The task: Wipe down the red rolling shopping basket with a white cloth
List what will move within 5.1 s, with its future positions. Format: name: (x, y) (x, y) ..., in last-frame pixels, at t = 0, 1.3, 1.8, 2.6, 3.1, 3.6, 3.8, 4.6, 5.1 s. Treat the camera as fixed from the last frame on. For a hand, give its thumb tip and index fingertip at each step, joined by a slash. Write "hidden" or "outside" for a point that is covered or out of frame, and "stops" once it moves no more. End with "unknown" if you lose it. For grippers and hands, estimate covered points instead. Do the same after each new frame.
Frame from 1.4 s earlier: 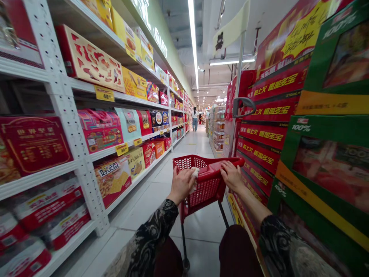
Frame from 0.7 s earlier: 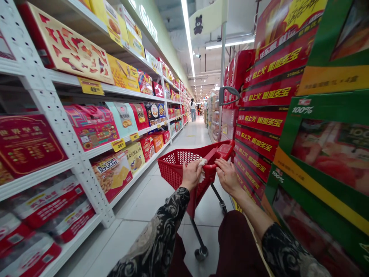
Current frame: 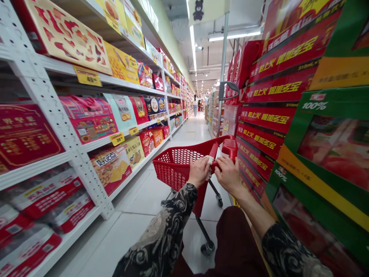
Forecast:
red rolling shopping basket: (190, 169) (200, 176) (197, 175) (198, 174) (197, 173) (197, 173) stops
white cloth: (209, 163) (195, 173) (168, 172) (191, 171) (195, 170) (204, 168) (210, 166) (238, 155) (222, 159)
left hand: (208, 164)/(209, 159) (193, 177)/(194, 171) (168, 175)/(171, 171) (189, 174)/(192, 169) (194, 173)/(196, 168) (196, 172)/(195, 166) (195, 178)/(193, 170) stops
right hand: (217, 166)/(214, 161) (215, 175)/(212, 169) (211, 176)/(207, 169) (210, 176)/(207, 168) (210, 177)/(207, 166) (206, 171)/(203, 168) (229, 161)/(226, 156) (235, 163)/(233, 155) (224, 168)/(219, 159)

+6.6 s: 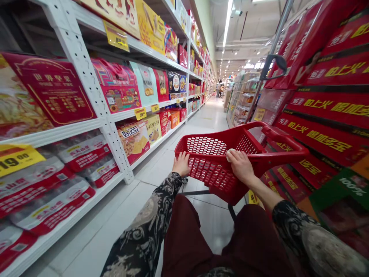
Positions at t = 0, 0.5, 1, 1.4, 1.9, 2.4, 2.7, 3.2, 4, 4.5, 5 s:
white cloth: (229, 156) (235, 156) (185, 154) (189, 169) (193, 170) (199, 166) (204, 167) (215, 175) (229, 162) (234, 175) (244, 175)
left hand: (188, 168)/(189, 154) (179, 174)/(178, 162) (179, 181)/(179, 166) (180, 183)/(181, 168) (184, 182)/(186, 166) (191, 184)/(193, 166) (196, 184)/(198, 166) (205, 186)/(206, 169) (218, 183)/(218, 166) (228, 187)/(229, 171) (239, 188)/(240, 171)
right hand: (232, 161)/(226, 153) (240, 160)/(234, 154) (187, 163)/(181, 158) (189, 177)/(183, 175) (193, 179)/(188, 176) (201, 175)/(195, 170) (206, 177)/(199, 171) (214, 183)/(207, 177) (228, 174)/(222, 166) (236, 185)/(228, 177) (243, 186)/(236, 177)

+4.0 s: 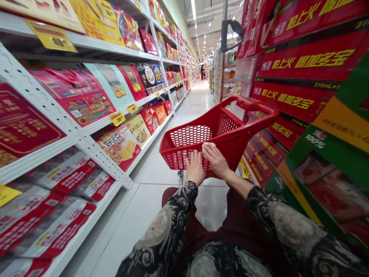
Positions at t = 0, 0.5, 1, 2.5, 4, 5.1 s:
white cloth: (208, 146) (216, 157) (226, 155) (216, 150) (180, 150) (177, 149)
left hand: (201, 169)/(199, 153) (211, 170)/(210, 155) (221, 169)/(220, 153) (205, 165)/(204, 151) (176, 170)/(173, 156) (172, 173)/(169, 158)
right hand: (209, 158)/(202, 152) (219, 167)/(211, 160) (227, 165)/(219, 158) (216, 160)/(208, 154) (182, 160)/(175, 156) (179, 161)/(172, 157)

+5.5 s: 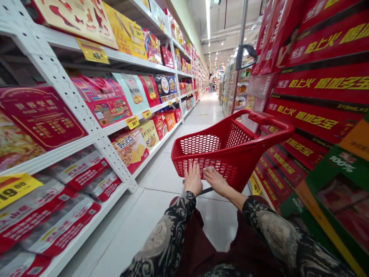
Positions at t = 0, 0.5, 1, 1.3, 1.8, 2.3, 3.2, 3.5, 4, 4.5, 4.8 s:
white cloth: (208, 169) (216, 164) (227, 154) (234, 162) (252, 160) (239, 147) (211, 163) (203, 149) (198, 157) (241, 135) (253, 133)
left hand: (198, 179)/(198, 164) (209, 177)/(208, 161) (217, 171)/(216, 156) (224, 174)/(224, 159) (238, 177)/(239, 161) (221, 172)/(221, 156) (203, 174)/(202, 160) (193, 174)/(192, 160) (192, 174)/(190, 160) (192, 166)/(190, 150) (194, 169)/(192, 153)
right hand: (208, 178)/(201, 174) (216, 175)/(210, 170) (226, 165)/(219, 158) (235, 172)/(227, 165) (254, 172)/(244, 163) (235, 159)/(227, 150) (212, 173)/(205, 167) (201, 160)/(195, 155) (200, 168)/(192, 163) (239, 145)/(232, 137) (250, 141)/(244, 135)

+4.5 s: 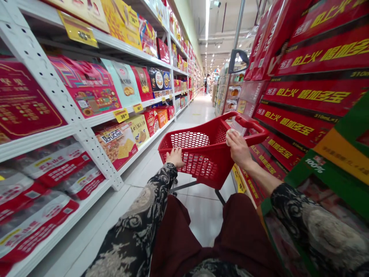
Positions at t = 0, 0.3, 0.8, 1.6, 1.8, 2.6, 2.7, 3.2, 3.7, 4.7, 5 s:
white cloth: (232, 135) (243, 134) (221, 142) (214, 148) (207, 152) (211, 155) (212, 154) (218, 156) (214, 159) (204, 157) (215, 156)
left hand: (183, 163)/(182, 147) (185, 166)/(184, 150) (190, 169)/(189, 154) (194, 175)/(194, 158) (194, 175)/(194, 158) (190, 175)/(189, 159) (194, 176)/(193, 160) (202, 176)/(203, 160) (193, 173)/(191, 158) (191, 176)/(189, 159) (191, 177)/(190, 159)
right hand: (230, 144)/(223, 136) (240, 141)/(235, 135) (221, 147)/(215, 143) (216, 153)/(209, 148) (210, 155)/(204, 150) (215, 158)/(208, 153) (216, 159)/(209, 155) (217, 163)/(211, 161) (216, 165)/(210, 159) (205, 169)/(200, 161) (215, 160)/(212, 153)

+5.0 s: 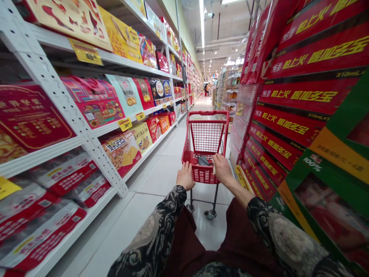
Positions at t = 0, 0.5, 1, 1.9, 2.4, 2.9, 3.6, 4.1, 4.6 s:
white cloth: (214, 160) (202, 160) (204, 160) (206, 164) (207, 166) (212, 166) (212, 164) (214, 167) (206, 164)
left hand: (192, 182)/(191, 164) (192, 183)/(192, 165) (193, 176)/(194, 162) (205, 170)/(207, 164) (205, 171)/(206, 163) (211, 171)/(212, 163) (213, 171)/(216, 164) (213, 171)/(215, 164) (207, 170)/(208, 163)
right hand: (215, 165)/(212, 157) (204, 169)/(199, 161) (202, 172)/(202, 159) (216, 179)/(214, 165) (218, 179)/(214, 165) (220, 177)/(217, 164) (223, 179)/(218, 167) stops

